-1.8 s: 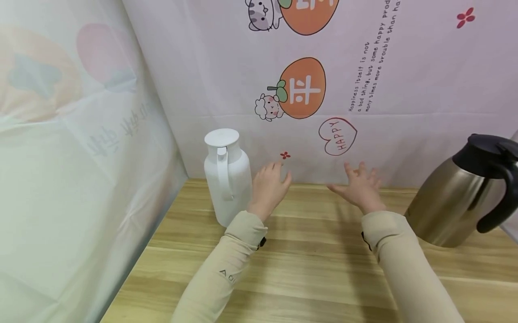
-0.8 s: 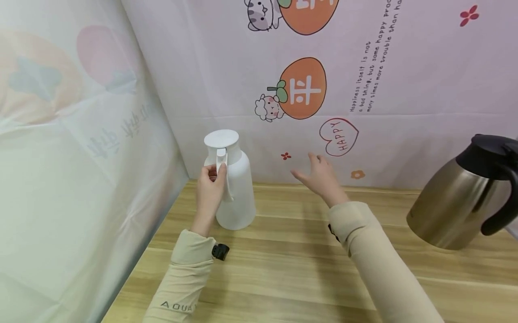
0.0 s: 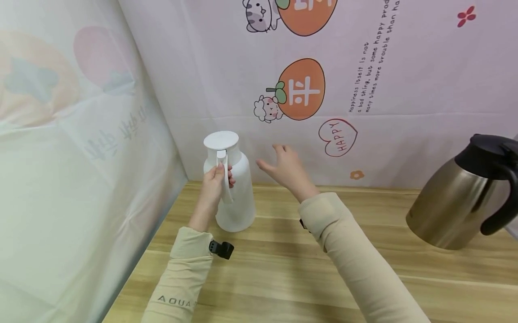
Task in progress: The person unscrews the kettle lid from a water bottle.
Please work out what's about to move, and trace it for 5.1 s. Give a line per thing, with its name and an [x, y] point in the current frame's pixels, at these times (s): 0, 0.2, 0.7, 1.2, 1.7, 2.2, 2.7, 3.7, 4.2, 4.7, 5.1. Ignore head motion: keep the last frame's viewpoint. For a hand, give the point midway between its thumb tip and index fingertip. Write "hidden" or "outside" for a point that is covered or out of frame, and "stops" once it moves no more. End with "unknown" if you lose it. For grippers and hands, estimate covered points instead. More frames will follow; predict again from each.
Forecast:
white thermos jug: [231, 188] [234, 190] [256, 195] [272, 199] [288, 201] [291, 201] [293, 203] stops
white thermos screw lid: [221, 141] [226, 142] [250, 145] [270, 148] [288, 149] [291, 149] stops
left hand: [232, 166] [237, 167] [260, 173] [282, 180] [303, 182] [305, 182] stops
right hand: [270, 153] [265, 148] [260, 142] [274, 147] [285, 146] [286, 147] [288, 149] [288, 151] [288, 154] [287, 149] [289, 158]

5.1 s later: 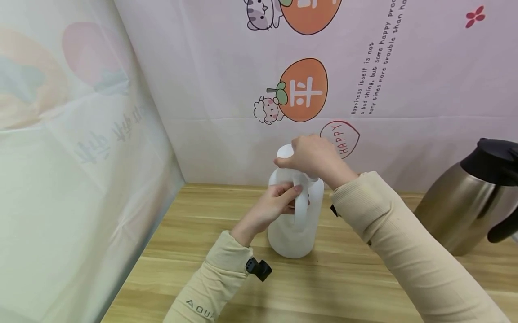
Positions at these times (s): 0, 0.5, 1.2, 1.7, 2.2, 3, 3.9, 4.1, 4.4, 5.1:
right hand: [291, 161] [288, 156] [290, 151] [291, 154] [285, 150] [285, 154] [288, 156] [287, 150] [292, 154] [291, 151]

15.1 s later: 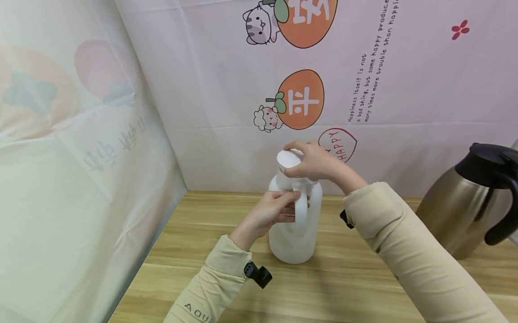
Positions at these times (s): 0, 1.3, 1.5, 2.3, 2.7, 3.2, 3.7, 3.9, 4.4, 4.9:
white thermos screw lid: [295, 160] [296, 157] [298, 156] [306, 155] [313, 153] [323, 153] [339, 164] [341, 169] [344, 183] [344, 192]
right hand: [290, 161] [293, 155] [296, 151] [311, 140] [320, 139] [330, 140] [347, 148] [349, 154] [352, 168] [350, 179]

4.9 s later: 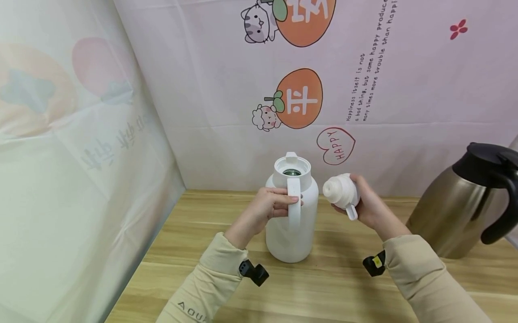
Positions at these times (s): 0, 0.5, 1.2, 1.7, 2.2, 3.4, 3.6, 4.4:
white thermos jug: [291, 213] [291, 213] [285, 209] [273, 207] [250, 198] [226, 201] stops
white thermos screw lid: [342, 191] [340, 197] [338, 206] [328, 214] [315, 220] [286, 226] [283, 226] [272, 229]
left hand: [304, 199] [303, 194] [286, 184] [270, 181] [245, 175] [215, 176] [217, 177] [219, 182]
right hand: [348, 178] [347, 185] [344, 192] [335, 201] [321, 208] [292, 220] [291, 221] [284, 224]

